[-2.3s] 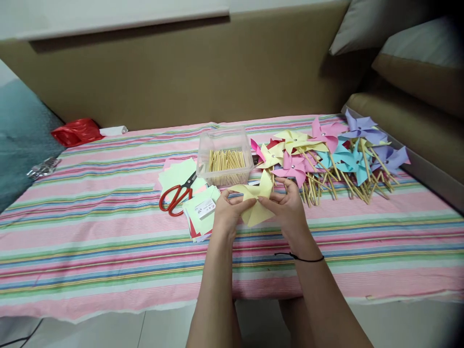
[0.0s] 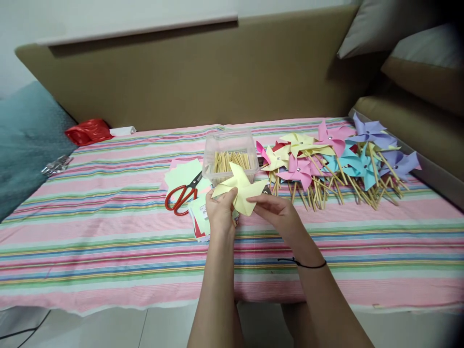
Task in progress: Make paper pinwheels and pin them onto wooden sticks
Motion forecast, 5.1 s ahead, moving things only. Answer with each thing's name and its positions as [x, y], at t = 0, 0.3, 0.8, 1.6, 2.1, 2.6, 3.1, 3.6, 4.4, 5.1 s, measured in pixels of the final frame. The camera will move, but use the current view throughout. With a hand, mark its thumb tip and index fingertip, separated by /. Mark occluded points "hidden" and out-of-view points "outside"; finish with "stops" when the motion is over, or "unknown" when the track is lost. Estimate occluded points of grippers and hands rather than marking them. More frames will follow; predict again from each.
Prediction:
pale yellow paper pinwheel: [240, 189] [245, 189] [253, 187] [257, 188] [258, 189] [262, 191] [259, 209] [244, 199] [228, 194] [229, 194]
left hand: [239, 187]/[225, 184] [244, 188]/[222, 187] [253, 190]/[229, 189] [257, 190]/[234, 188] [257, 190]/[232, 187] [260, 193]/[239, 184] [260, 209]/[242, 191] [242, 199]/[221, 188] [226, 195]/[204, 190] [228, 194]/[206, 189]
right hand: [253, 207]/[250, 200] [252, 202]/[252, 200] [259, 194]/[261, 192] [263, 191]/[288, 179] [262, 192]/[288, 176] [265, 193]/[284, 178] [258, 210]/[268, 187] [269, 190]/[275, 183] [262, 193]/[259, 198] [266, 188]/[264, 193]

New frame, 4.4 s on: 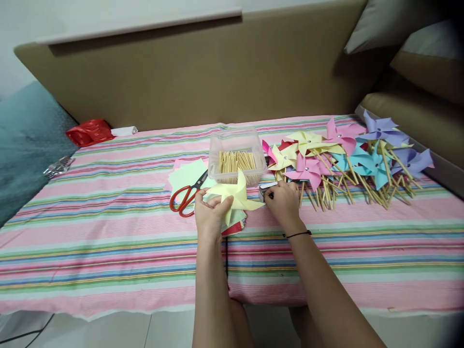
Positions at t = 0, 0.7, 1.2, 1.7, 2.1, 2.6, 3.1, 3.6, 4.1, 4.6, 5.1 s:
pale yellow paper pinwheel: [236, 194] [237, 195] [247, 196] [262, 195] [264, 193] [264, 193] [264, 192] [264, 191] [266, 192] [271, 194] [273, 197]
small metal thumbtack: hidden hidden [285, 191] [271, 202] [270, 200] [269, 200] [269, 200] [269, 200] [270, 200] hidden hidden
left hand: [234, 196]/[211, 190] [236, 195]/[213, 190] [247, 198]/[222, 190] [259, 197]/[234, 190] [269, 199]/[240, 189] [272, 200]/[241, 189] stops
right hand: [269, 193]/[266, 198] [274, 188]/[272, 193] [288, 188]/[290, 191] [277, 202]/[278, 199] [272, 201]/[273, 202] [270, 201]/[272, 201] [272, 200]/[272, 201] [272, 200]/[272, 200] [272, 201]/[274, 201] [274, 201]/[293, 174] [272, 203]/[296, 172]

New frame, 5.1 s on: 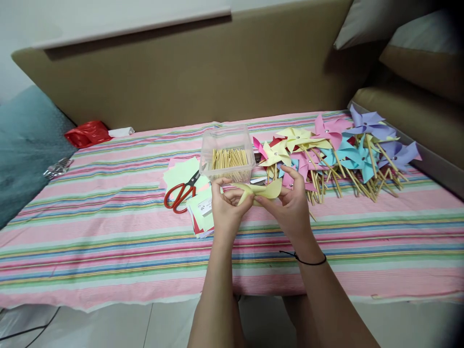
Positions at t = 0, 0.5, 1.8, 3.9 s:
pale yellow paper pinwheel: [257, 191] [258, 192] [259, 193] [194, 193]
left hand: [255, 195]/[231, 184] [255, 196]/[231, 181] [253, 191]/[233, 178] [187, 191]/[179, 190]

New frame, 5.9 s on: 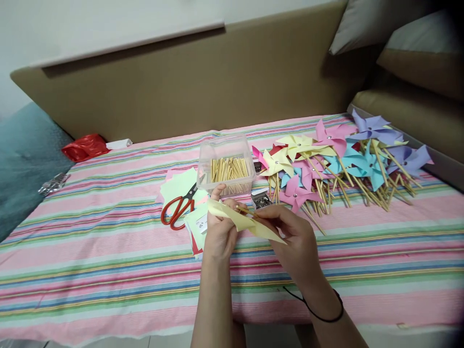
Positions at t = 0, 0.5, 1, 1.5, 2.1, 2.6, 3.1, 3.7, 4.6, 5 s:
pale yellow paper pinwheel: [245, 221] [243, 223] [243, 224] [243, 220] [224, 194] [225, 192] [236, 183] [239, 181] [264, 154] [348, 121]
small metal thumbtack: hidden hidden hidden hidden hidden hidden [236, 183] [239, 181] [264, 154] [348, 119]
thin wooden stick: [261, 219] [259, 218] [258, 219] [259, 218] [248, 222] [249, 220] [254, 208] [257, 210] [274, 185] [344, 159]
left hand: [238, 213]/[222, 187] [237, 212]/[221, 186] [237, 218]/[220, 188] [239, 208]/[216, 185] [220, 195]/[200, 195] [220, 194]/[195, 196] [227, 195]/[217, 193] [231, 195]/[230, 198] [248, 199]/[239, 201] [234, 198]/[229, 199]
right hand: [258, 220]/[255, 220] [258, 220]/[254, 222] [256, 220]/[254, 222] [256, 220]/[253, 220] [253, 229]/[252, 240] [256, 229]/[252, 233] [263, 222]/[259, 226] [264, 223]/[260, 226] [281, 204]/[277, 204] [342, 179]/[336, 177]

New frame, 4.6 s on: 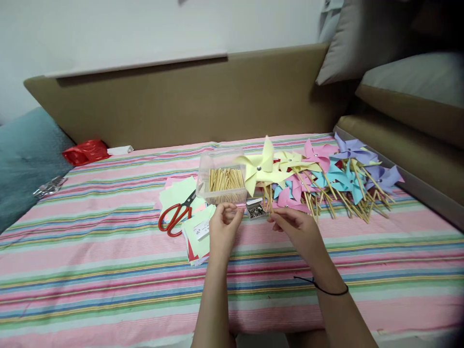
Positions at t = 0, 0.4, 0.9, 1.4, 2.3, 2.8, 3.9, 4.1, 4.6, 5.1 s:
pale yellow paper pinwheel: [260, 168] [329, 144] [308, 156] stops
small metal thumbtack: [259, 168] [329, 142] hidden hidden hidden hidden hidden hidden hidden hidden
thin wooden stick: [268, 196] [327, 176] [320, 177] hidden hidden hidden hidden hidden hidden hidden
small white labeled box: [202, 230] [202, 230] [202, 230] [202, 230] [192, 230] [183, 225] [203, 253] stops
left hand: [244, 208]/[236, 209] [231, 207]/[226, 208] [214, 202]/[207, 203] [197, 208]/[191, 210] [199, 234]/[196, 228] [191, 226]/[189, 223] unknown
right hand: [273, 213]/[270, 213] [325, 193]/[322, 191] [325, 177]/[321, 180] [325, 185]/[325, 183] [219, 233]/[220, 220] [226, 234]/[221, 229] unknown

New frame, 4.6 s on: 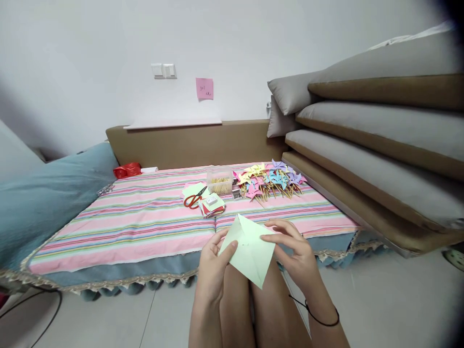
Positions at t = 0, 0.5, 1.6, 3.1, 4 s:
light green paper square: [249, 248] [246, 237] [245, 247] [242, 244] [246, 260]
left hand: [238, 237]/[234, 225] [235, 228]/[230, 221] [242, 234]/[237, 230] [242, 233]/[237, 229] [235, 232]/[231, 231]
right hand: [272, 238]/[262, 235] [259, 227]/[270, 210] [255, 233]/[251, 230] [251, 236]/[251, 223] [247, 245]/[250, 233]

